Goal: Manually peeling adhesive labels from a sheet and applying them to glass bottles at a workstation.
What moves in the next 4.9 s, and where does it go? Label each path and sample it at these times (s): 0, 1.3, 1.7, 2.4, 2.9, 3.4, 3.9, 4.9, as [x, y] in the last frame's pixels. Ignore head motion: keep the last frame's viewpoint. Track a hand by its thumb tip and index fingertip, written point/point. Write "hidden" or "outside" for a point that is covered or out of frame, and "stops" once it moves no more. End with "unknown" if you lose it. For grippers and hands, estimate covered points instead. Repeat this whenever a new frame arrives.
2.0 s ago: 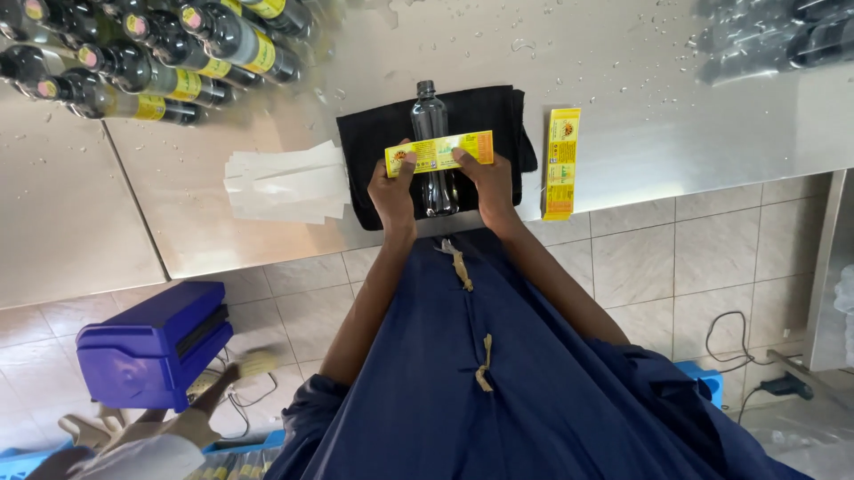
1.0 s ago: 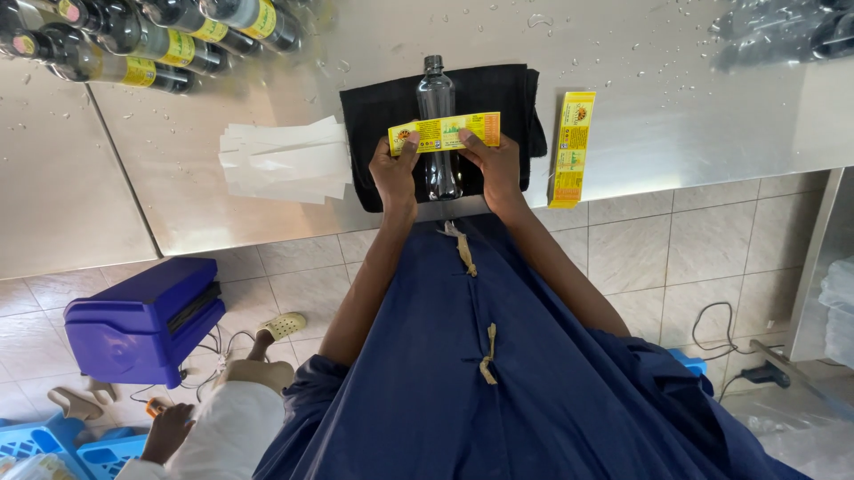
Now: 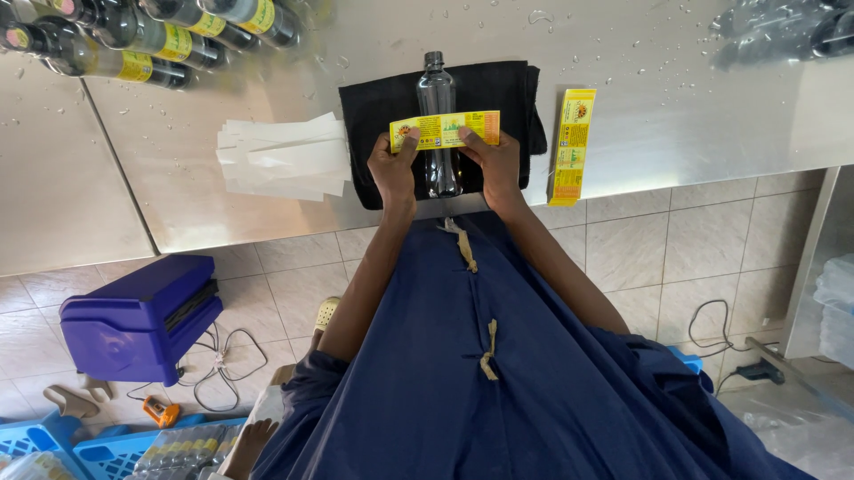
clear capped bottle: [439, 127] [476, 100] [453, 137] [402, 149] [401, 175] [387, 186] [395, 41] outside
yellow adhesive label: [444, 131] [481, 147] [465, 180] [415, 153] [430, 191] [410, 211] [376, 54] outside
left hand: [418, 131]/[411, 139] [451, 145]/[444, 127] [433, 152]/[440, 107] [395, 109]/[348, 93] [435, 155]/[380, 121] [432, 171]/[384, 126] [407, 145]/[332, 67] [425, 171]/[400, 132]
right hand: [458, 130]/[464, 126] [449, 170]/[469, 127] [447, 194]/[458, 173] [456, 184]/[474, 147] [416, 187]/[431, 138] [401, 206]/[399, 149] [369, 86]/[395, 26] outside

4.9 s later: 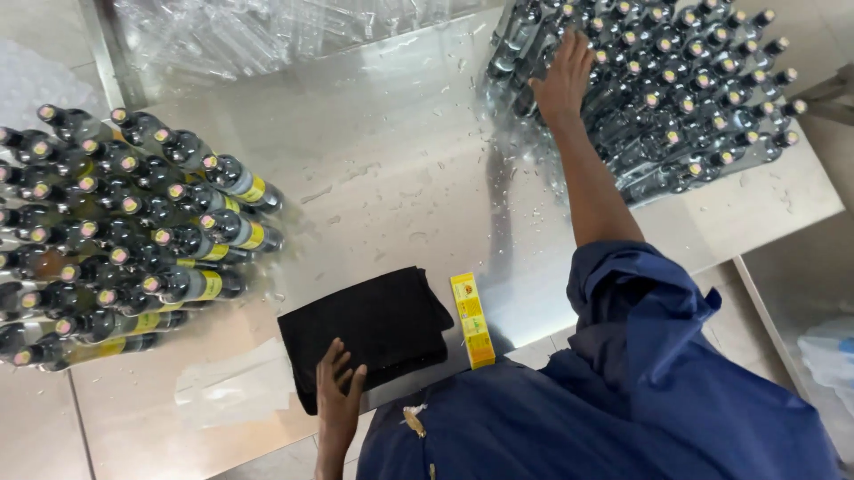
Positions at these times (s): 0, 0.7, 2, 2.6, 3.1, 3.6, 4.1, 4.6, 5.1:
clear capped bottle: hidden [420, 244] [373, 324] [370, 330] stops
stack of yellow labels: [472, 320] [472, 320] [472, 304] [472, 306] [476, 319] [401, 356] [407, 330] [501, 310] [500, 295]
left hand: [361, 367]/[337, 339] [369, 360]/[360, 339] [358, 364]/[339, 346] [375, 353]/[374, 348] [423, 357]/[428, 342] [421, 312]/[430, 313] [400, 282]/[415, 292] [513, 288]/[514, 285] [497, 282]/[487, 280]
right hand: [528, 73]/[566, 29] [423, 225]/[441, 184] [464, 324]/[472, 308] [471, 324]/[472, 312] [476, 331]/[490, 310] [413, 380]/[411, 360] [430, 426]/[437, 418] [530, 318]/[527, 320] [528, 294]/[529, 295]

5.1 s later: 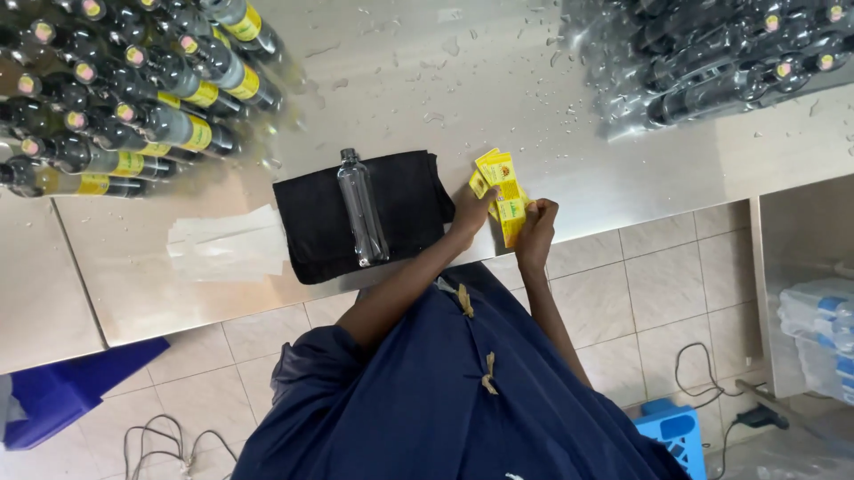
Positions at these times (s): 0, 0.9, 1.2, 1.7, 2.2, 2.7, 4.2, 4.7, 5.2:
stack of yellow labels: [504, 197] [496, 215] [491, 217] stops
tan rubber band: hidden hidden hidden [250, 259] [198, 250] stops
yellow adhesive label: hidden hidden hidden hidden [498, 205] [422, 239] [368, 257] [391, 205] [367, 241]
left hand: [503, 186]/[493, 183] [490, 191]/[487, 174] [494, 203]/[486, 182] [251, 250]/[249, 240] [318, 226]/[318, 214] [399, 227]/[395, 198] [368, 229]/[357, 198] [369, 244]/[362, 209] [368, 258]/[369, 220]
right hand: [534, 203]/[534, 205] [517, 223]/[518, 225] [515, 228]/[520, 225] [445, 218]/[446, 205] [500, 233]/[501, 226] [426, 241]/[439, 220] [386, 238]/[389, 227] [362, 234]/[357, 228] [361, 251]/[361, 238]

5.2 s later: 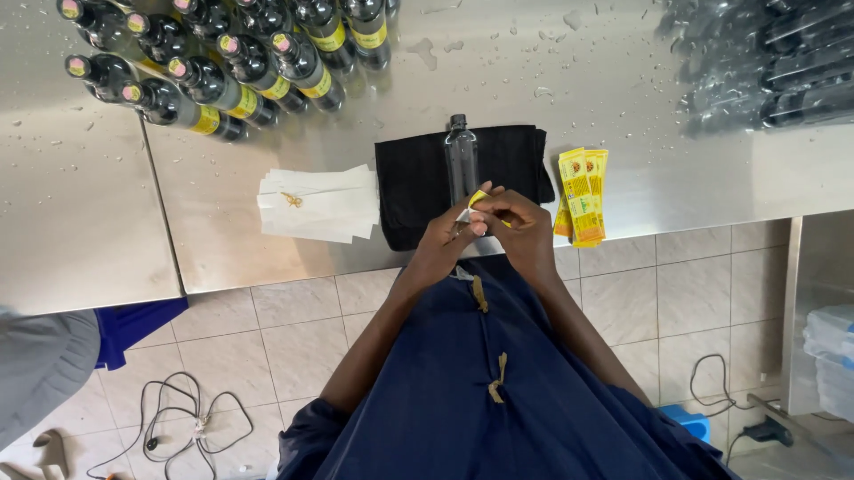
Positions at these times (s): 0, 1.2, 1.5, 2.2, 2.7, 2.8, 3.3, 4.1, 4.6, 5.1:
clear capped bottle: [462, 167] [462, 167] [462, 167] [462, 167] [462, 167] [462, 167] [462, 167] [462, 167] [479, 189] [481, 181]
yellow adhesive label: [486, 205] [516, 209] [485, 200] [475, 194] [469, 183] [469, 183] [468, 183] [470, 184] [488, 179] [504, 186]
white label backing strip: [464, 216] [382, 208] [324, 193] [324, 193] hidden hidden hidden hidden hidden hidden
left hand: [490, 222]/[492, 184] [386, 195]/[386, 187] [482, 221]/[469, 194] [452, 192]/[443, 199] [443, 183]/[435, 192] [442, 182]/[435, 191] [442, 183]/[434, 191] [446, 185]/[439, 191] [463, 179]/[456, 186] [431, 184]/[395, 174]
right hand: [474, 215]/[476, 202] [528, 208]/[527, 197] [478, 225]/[486, 198] [484, 190]/[491, 192] [478, 181]/[483, 183] [478, 181]/[483, 183] [479, 182]/[483, 183] [479, 181]/[485, 183] [495, 213]/[487, 204] [461, 228]/[467, 205]

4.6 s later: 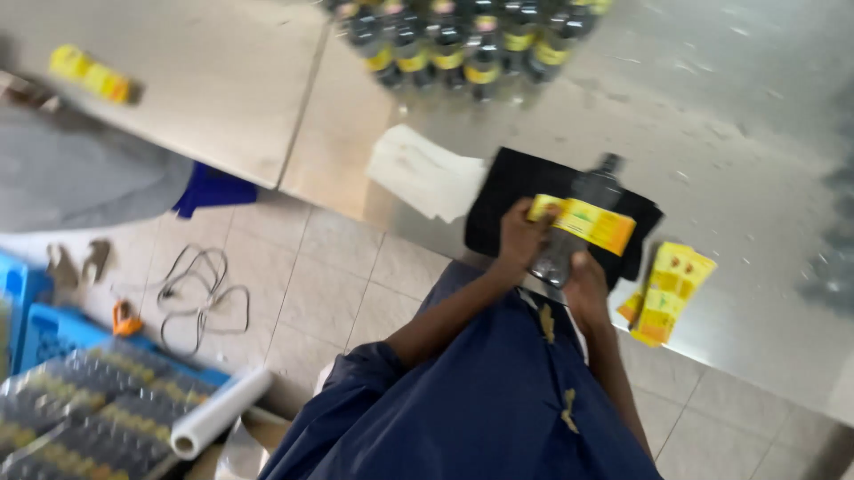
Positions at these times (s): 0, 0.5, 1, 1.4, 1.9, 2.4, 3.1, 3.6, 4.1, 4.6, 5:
clear capped bottle: [579, 220] [598, 208] [569, 220] [550, 224] [537, 222] [524, 223] [519, 91] [525, 75] stops
yellow adhesive label: [582, 220] [603, 230] [578, 247] [560, 230] [544, 245] [525, 253] [526, 101] [519, 87] stops
clear capped bottle: hidden hidden hidden hidden hidden hidden hidden hidden hidden outside [599, 213]
yellow adhesive label: hidden hidden hidden hidden hidden hidden hidden [674, 278] [636, 261] [522, 225] [526, 215]
left hand: [558, 209]/[547, 212] [538, 193]/[510, 169] [545, 207]/[574, 193] [561, 182]/[537, 137] [565, 213]/[547, 185] [554, 228]/[548, 177] [523, 110]/[507, 58] [518, 118]/[501, 79] [639, 252]/[630, 229] [521, 210]/[507, 194] [511, 192]/[513, 185]
right hand: [573, 253]/[568, 242] [539, 248]/[555, 231] [526, 264]/[566, 220] [533, 276]/[558, 236] [521, 248]/[553, 206] [489, 264]/[511, 219] [630, 276]/[657, 271] [646, 288]/[653, 289] [740, 290]/[749, 286] outside [580, 219]/[607, 214]

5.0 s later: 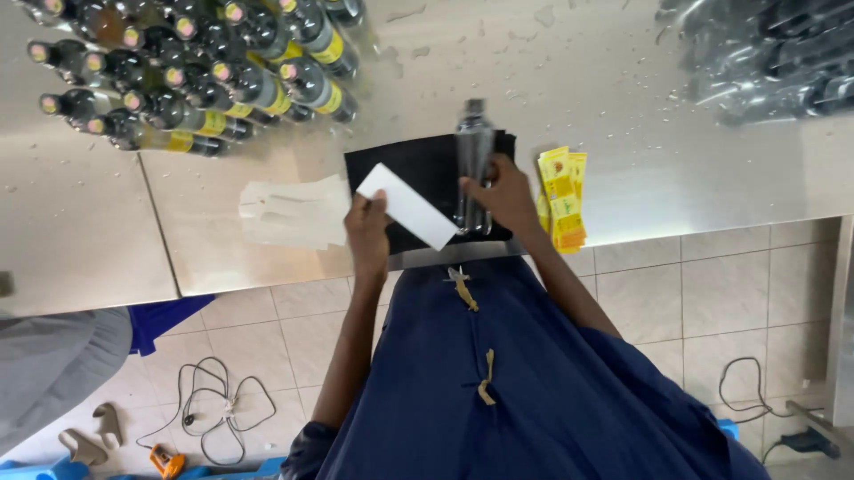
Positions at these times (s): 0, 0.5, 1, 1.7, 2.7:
clear capped bottle: [474, 167] [439, 180] stops
yellow adhesive label: [407, 207] [425, 210] [452, 209] [459, 227] [429, 197]
left hand: [380, 196]/[382, 186] [388, 195]/[386, 178] [429, 197]/[431, 185] [449, 209]/[449, 198] [389, 206]/[390, 185]
right hand: [459, 182]/[485, 162] [450, 190]/[447, 175] [431, 207]/[435, 184] [456, 201]/[457, 198] [466, 184]/[461, 186]

